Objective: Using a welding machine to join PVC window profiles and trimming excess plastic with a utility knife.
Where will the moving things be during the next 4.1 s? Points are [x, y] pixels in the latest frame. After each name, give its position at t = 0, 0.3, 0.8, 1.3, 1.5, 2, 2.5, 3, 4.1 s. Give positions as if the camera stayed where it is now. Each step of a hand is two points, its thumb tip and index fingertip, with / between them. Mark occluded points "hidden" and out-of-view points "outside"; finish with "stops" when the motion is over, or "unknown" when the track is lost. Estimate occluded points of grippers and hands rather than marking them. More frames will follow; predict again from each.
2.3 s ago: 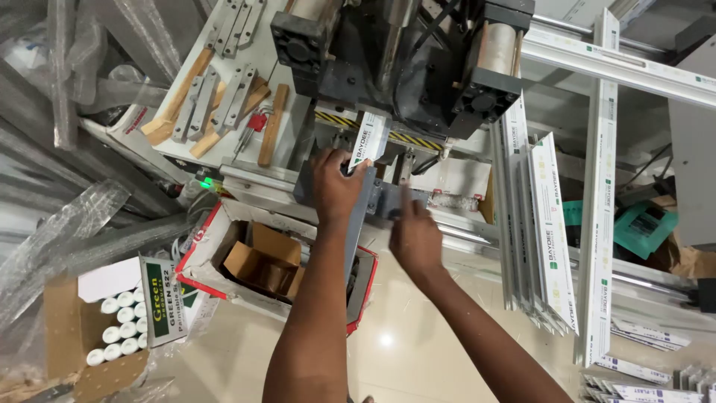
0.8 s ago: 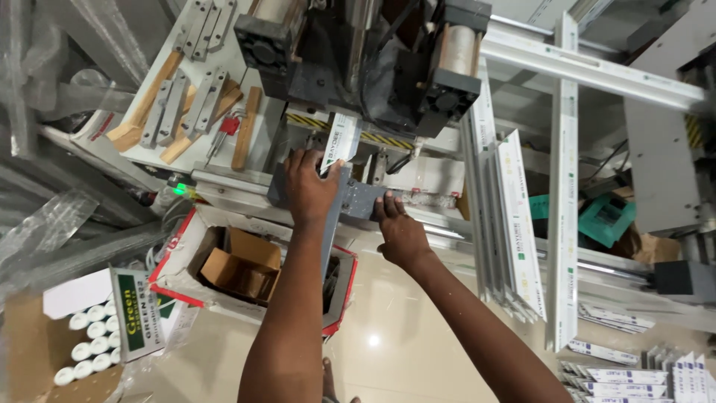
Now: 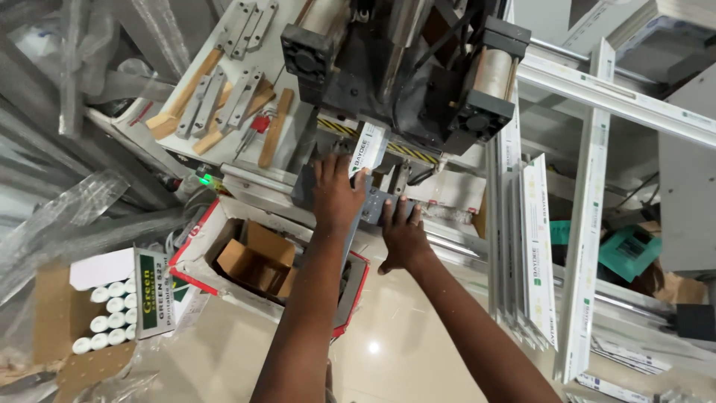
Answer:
short white mitred PVC profile: [368, 149] [371, 152] [371, 151] [368, 153] [367, 152] [371, 154] [381, 154] [389, 153] [393, 153]
left hand: [364, 172]/[350, 159] [363, 175]/[350, 162] [364, 174]/[351, 163] [362, 176]/[349, 161] [362, 175]/[348, 160] [365, 176]/[352, 161] [373, 174]/[361, 160] [380, 174]/[364, 158] [384, 175]/[373, 161]
right hand: [380, 275]/[392, 204] [375, 273]/[393, 204] [374, 271]/[393, 204] [375, 272]/[392, 203] [374, 271]/[392, 203] [373, 269]/[393, 206] [374, 270]/[389, 217] [375, 268]/[384, 222] [379, 267]/[394, 218]

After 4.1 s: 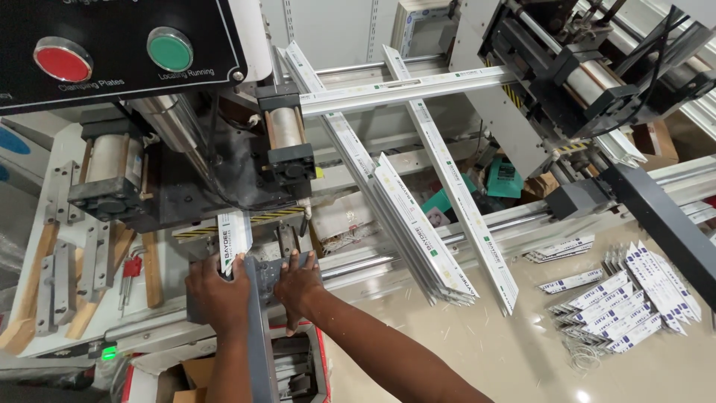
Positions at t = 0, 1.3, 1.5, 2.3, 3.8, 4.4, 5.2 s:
short white mitred PVC profile: [234, 237] [239, 235] [234, 237] [241, 235] [239, 236] [233, 236] [209, 309]
left hand: [239, 260]/[221, 256] [243, 258]/[227, 255] [241, 257]/[225, 254] [245, 260]/[228, 256] [239, 258]/[233, 249] [235, 257]/[225, 265] [188, 365]/[107, 345]
right hand: [292, 337]/[282, 284] [295, 336]/[282, 285] [297, 334]/[285, 282] [301, 340]/[282, 262] [305, 336]/[279, 263] [303, 332]/[279, 262] [286, 331]/[267, 260]

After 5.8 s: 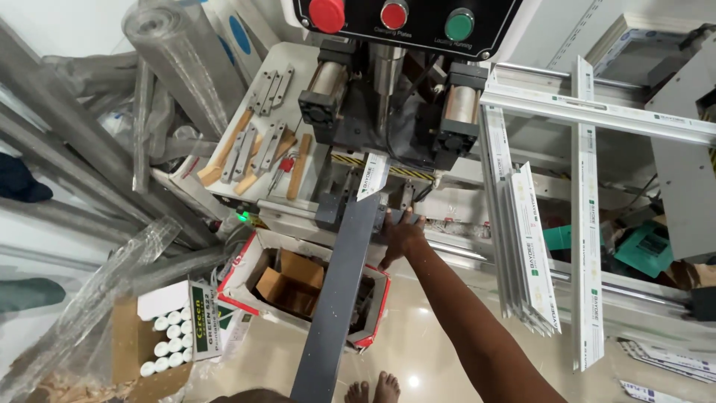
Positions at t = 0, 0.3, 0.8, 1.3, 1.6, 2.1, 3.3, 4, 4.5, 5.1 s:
left hand: [382, 141]/[321, 84] [262, 234]/[237, 209] [304, 297]/[284, 274] [503, 327]/[479, 272] [407, 262]/[399, 238] [373, 262]/[360, 218] [375, 269]/[359, 215] stops
right hand: [382, 273]/[392, 210] [390, 269]/[395, 207] [392, 310]/[394, 244] [392, 285]/[396, 219] [393, 295]/[388, 236] [405, 255]/[396, 227] [405, 256]/[394, 223] [403, 254]/[394, 235] [404, 252]/[399, 233] [405, 251]/[397, 225]

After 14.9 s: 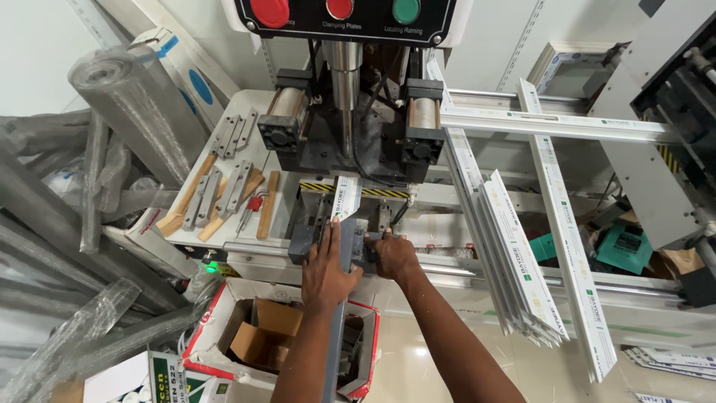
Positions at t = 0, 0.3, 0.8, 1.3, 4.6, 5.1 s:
right hand: [378, 264]/[368, 233] [376, 265]/[366, 235] [378, 266]/[366, 236] [382, 264]/[376, 250] unknown

